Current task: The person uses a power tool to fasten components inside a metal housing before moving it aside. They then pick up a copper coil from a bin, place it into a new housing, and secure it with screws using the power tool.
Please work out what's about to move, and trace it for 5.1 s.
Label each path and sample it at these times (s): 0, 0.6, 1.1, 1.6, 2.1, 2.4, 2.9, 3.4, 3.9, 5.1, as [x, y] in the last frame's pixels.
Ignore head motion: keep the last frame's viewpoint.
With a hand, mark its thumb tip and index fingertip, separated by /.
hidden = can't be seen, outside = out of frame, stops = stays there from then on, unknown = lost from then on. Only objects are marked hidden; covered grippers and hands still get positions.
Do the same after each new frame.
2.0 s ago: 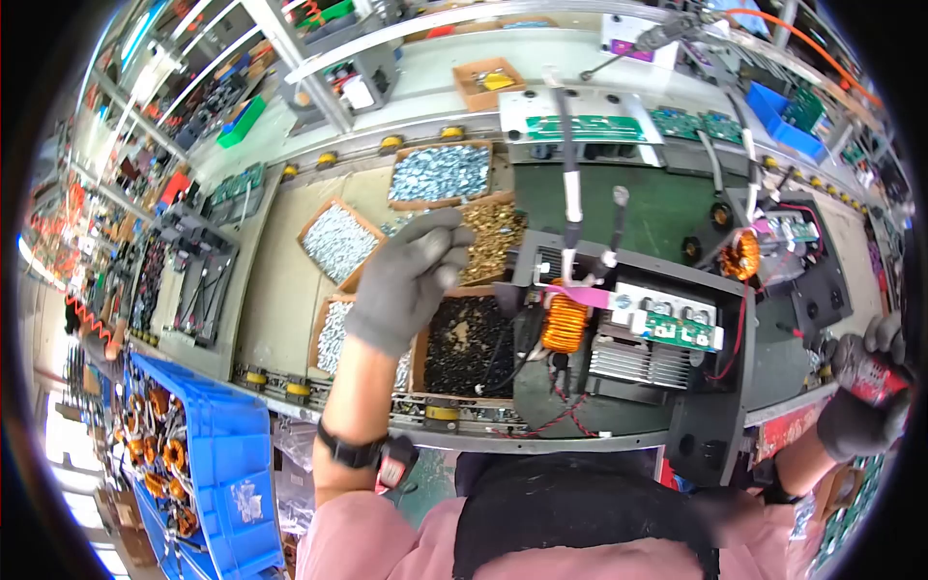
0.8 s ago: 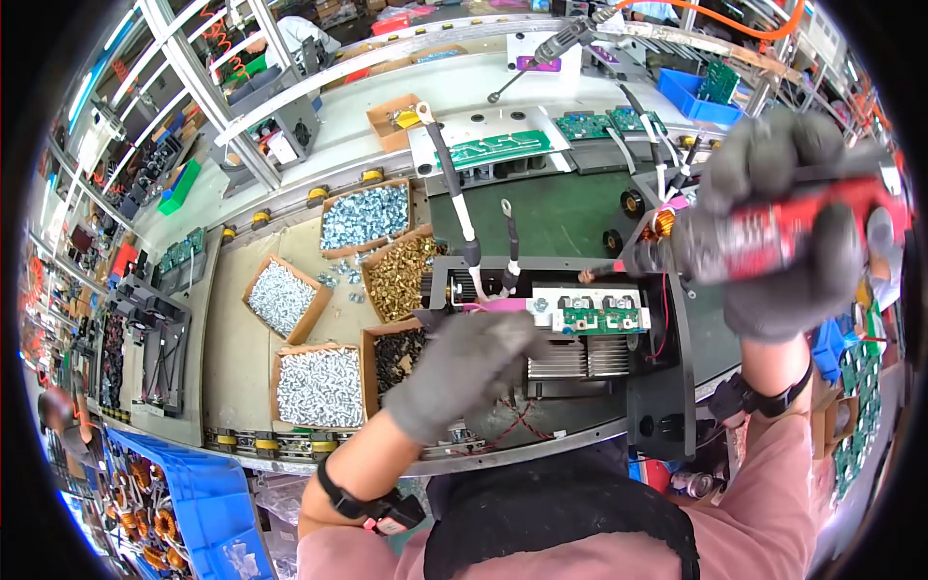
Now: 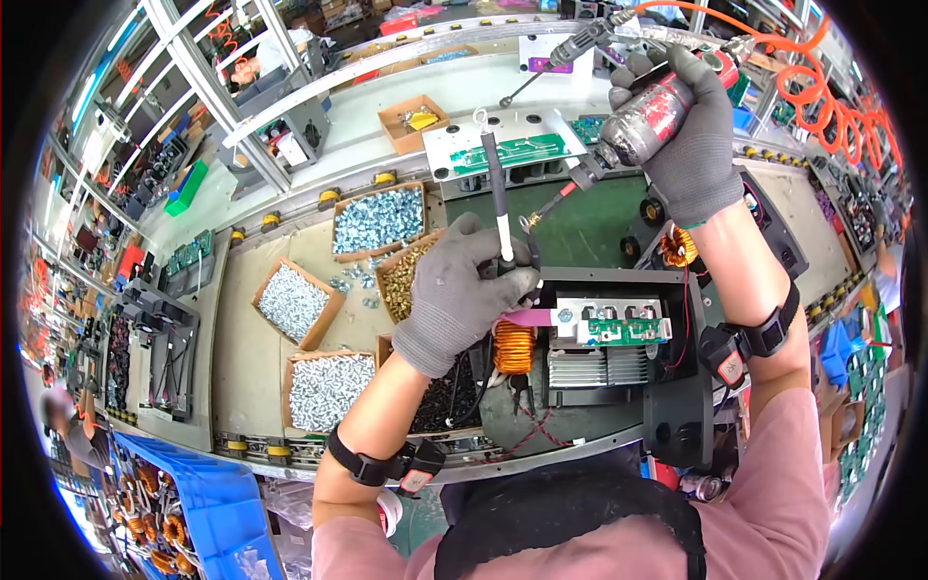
red pneumatic screwdriver: [655, 116] [671, 155] [726, 224] [690, 286] [697, 252] [805, 126] [747, 92] [784, 109] [845, 121] [758, 257]
short black cable with ring lug: [531, 249] [556, 315] [605, 301] [595, 305] stops
long black and white cable with ring lug: [499, 196] [499, 196] [499, 196] [499, 196] [499, 196] [558, 204] [551, 196] [552, 202] [540, 173] [619, 321]
left hand: [529, 283]/[521, 260] [551, 308]/[550, 260] [577, 296]/[548, 265] [574, 288]/[546, 260] [524, 207]/[533, 168] [564, 151]/[579, 166] [559, 145]/[575, 163] [554, 130]/[571, 178] [572, 163]/[557, 156] [606, 321]/[580, 302]
right hand: [678, 55]/[647, 54] [675, 79]/[640, 91] [744, 163]/[709, 145] [707, 263]/[681, 206] [693, 241]/[659, 165] [852, 118]/[797, 11] [732, 73]/[711, 8] [778, 93]/[742, 0] unknown

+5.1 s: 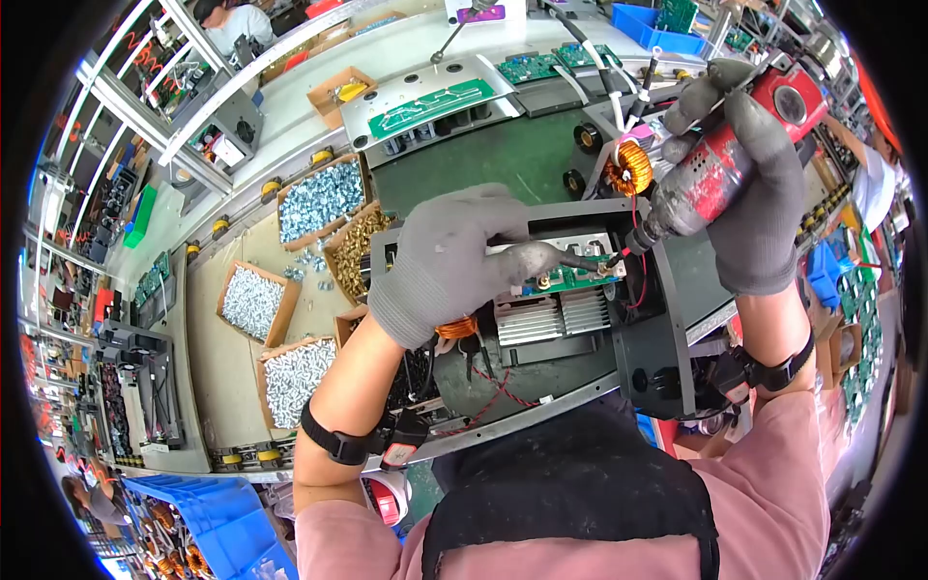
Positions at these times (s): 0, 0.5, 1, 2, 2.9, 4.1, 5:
red pneumatic screwdriver: [721, 162] [690, 169] [647, 200] [575, 198] [750, 125] [408, 194] [861, 152]
dark metal housing with coil and heatsink: [544, 316] [511, 329] [486, 337] [473, 341] [473, 341] [466, 345] [490, 341]
long black and white cable with ring lug: [558, 258] [515, 265] [496, 290] [500, 279] [469, 261] [468, 257] [492, 263]
left hand: [548, 261]/[515, 243] [505, 267]/[471, 251] [487, 294]/[452, 279] [461, 254]/[456, 245] [400, 156]/[423, 133] [376, 282]/[375, 255] [599, 68]/[605, 89]
right hand: [747, 102]/[705, 71] [717, 97]/[679, 81] [666, 134]/[615, 77] [558, 152]/[528, 84] unknown

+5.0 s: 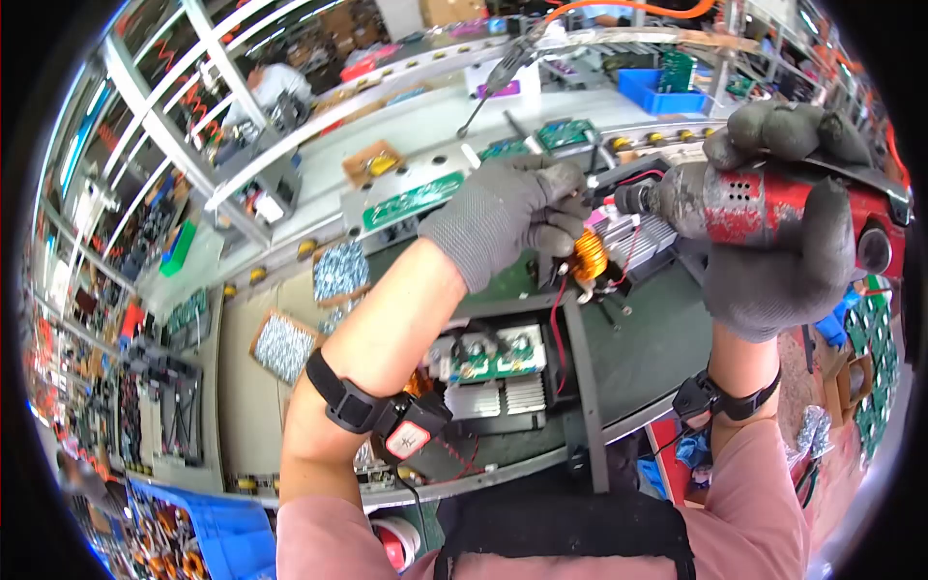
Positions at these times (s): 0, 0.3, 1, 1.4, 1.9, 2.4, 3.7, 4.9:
red pneumatic screwdriver: [761, 207] [767, 166] [720, 146] [752, 163] [755, 158] [730, 107] [685, 103] [664, 125]
short black cable with ring lug: [595, 163] [595, 163] [595, 163] [597, 161] [601, 158] [604, 155] [635, 176] [631, 181]
left hand: [565, 169]/[576, 183] [597, 155]/[607, 169] [567, 145]/[582, 172] [620, 145]/[620, 171] [623, 143]/[630, 166] [608, 163]/[590, 158] [618, 195]/[600, 176] [624, 190]/[599, 198]
right hand: [827, 213]/[815, 112] [816, 197]/[802, 110] [766, 152]/[756, 75] [803, 167]/[797, 108] [800, 170]/[791, 112] [756, 77]/[741, 59] [679, 69]/[673, 72] [653, 89]/[652, 84]

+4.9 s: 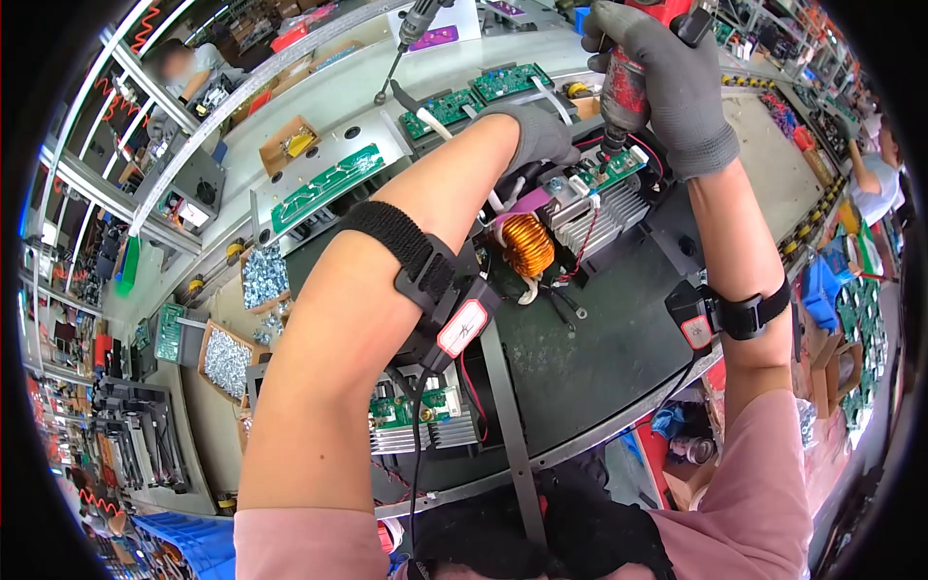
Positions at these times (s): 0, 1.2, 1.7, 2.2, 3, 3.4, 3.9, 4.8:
red pneumatic screwdriver: [631, 72] [641, 76] [632, 100] hidden hidden hidden [672, 29] [727, 34]
green circuit board on heatsink: hidden [160, 356] [160, 356] [185, 333] [155, 338] [145, 339] stops
left hand: [575, 157]/[543, 167] [266, 311]/[268, 295] [271, 330]/[274, 323] [209, 359]/[214, 360] [158, 357]/[153, 361] [194, 307]/[194, 297] [315, 343]/[311, 337] [298, 329]/[294, 325]
right hand: [610, 16]/[610, 9] [626, 41]/[611, 49] [613, 35]/[600, 54] [595, 31]/[584, 48] [625, 30]/[606, 43] [609, 35]/[590, 60] [627, 38]/[624, 41] [668, 34]/outside

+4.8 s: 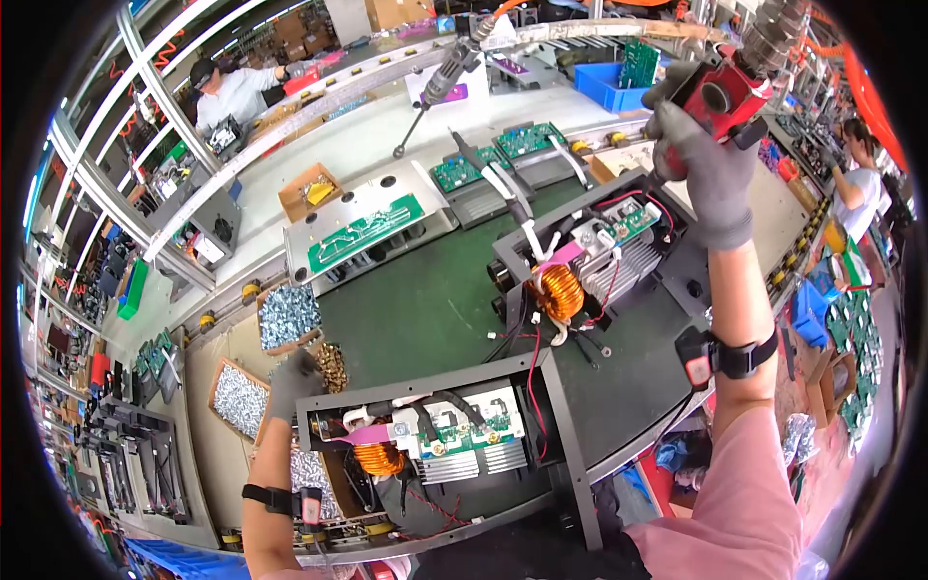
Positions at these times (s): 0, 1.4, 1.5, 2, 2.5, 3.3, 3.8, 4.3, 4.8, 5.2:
red pneumatic screwdriver: [710, 109] [779, 210] [778, 205] [822, 173] [787, 146] [722, 124] [709, 127] [690, 134] [695, 138] [696, 130]
long black and white cable with ring lug: [519, 215] [519, 215] [480, 169] [614, 160] [605, 163] [634, 191] [626, 201] [621, 200] [615, 204] [612, 203]
left hand: [314, 373]/[310, 370] [545, 165]/[555, 220] [532, 159]/[530, 230] [628, 176]/[620, 161] [623, 191]/[612, 174] [634, 213]/[612, 194] [616, 197]/[596, 186] [619, 207]/[590, 196] [588, 231]/[590, 204] [584, 227]/[587, 192]
right hand: [663, 114]/[665, 80] [799, 202]/[788, 103] [809, 197]/[791, 101] [836, 148]/[837, 113] [809, 122]/[785, 99] [694, 109]/[694, 103] [685, 114]/[680, 110] [670, 109]/[676, 104] [675, 107]/[680, 103] [672, 109]/[686, 107]

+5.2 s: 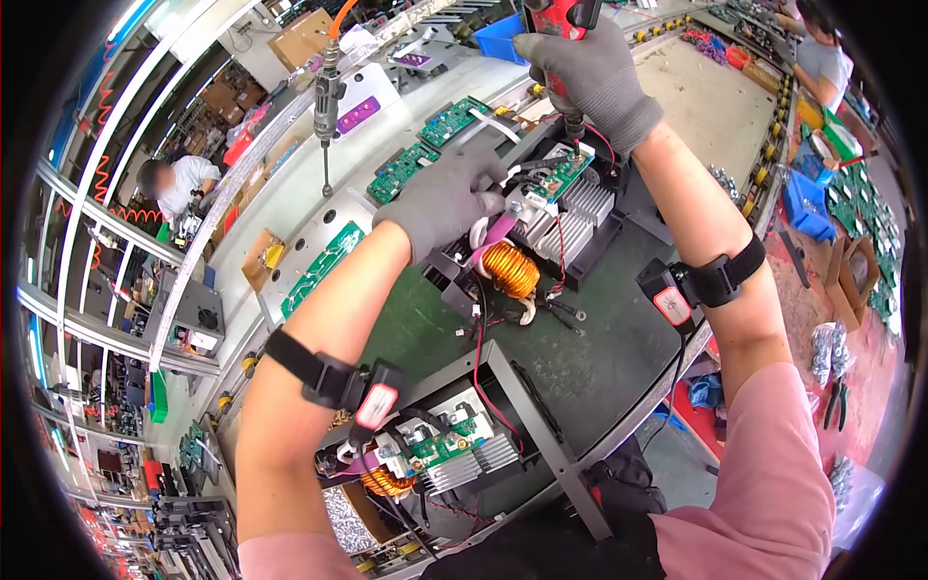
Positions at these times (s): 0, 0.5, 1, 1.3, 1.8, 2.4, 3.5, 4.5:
red pneumatic screwdriver: [563, 51] [561, 77] [563, 85] [567, 87] [672, 66] [786, 286] hidden hidden
grey long-shaft socket driver: [326, 101] [326, 101] [326, 101] [326, 101] [326, 101] [326, 101] [316, 122] [289, 453]
dark metal housing with coil and heatsink: [464, 464] [464, 464] [464, 464] [464, 464] [464, 464] [464, 464] [476, 446] [461, 449]
left hand: [494, 207]/[488, 167] [508, 213]/[472, 198] [500, 207]/[526, 160] [506, 210]/[533, 162] [501, 203]/[503, 137] [471, 229]/[465, 172] [362, 436]/[359, 407] [375, 460]/[306, 424]
right hand: [523, 42]/[539, 32] [521, 38]/[533, 33] [518, 39]/[530, 40] [527, 38]/[538, 45] [669, 22]/[650, 12] [773, 308]/[795, 274] [314, 116]/[341, 107] [206, 293]/[218, 261]

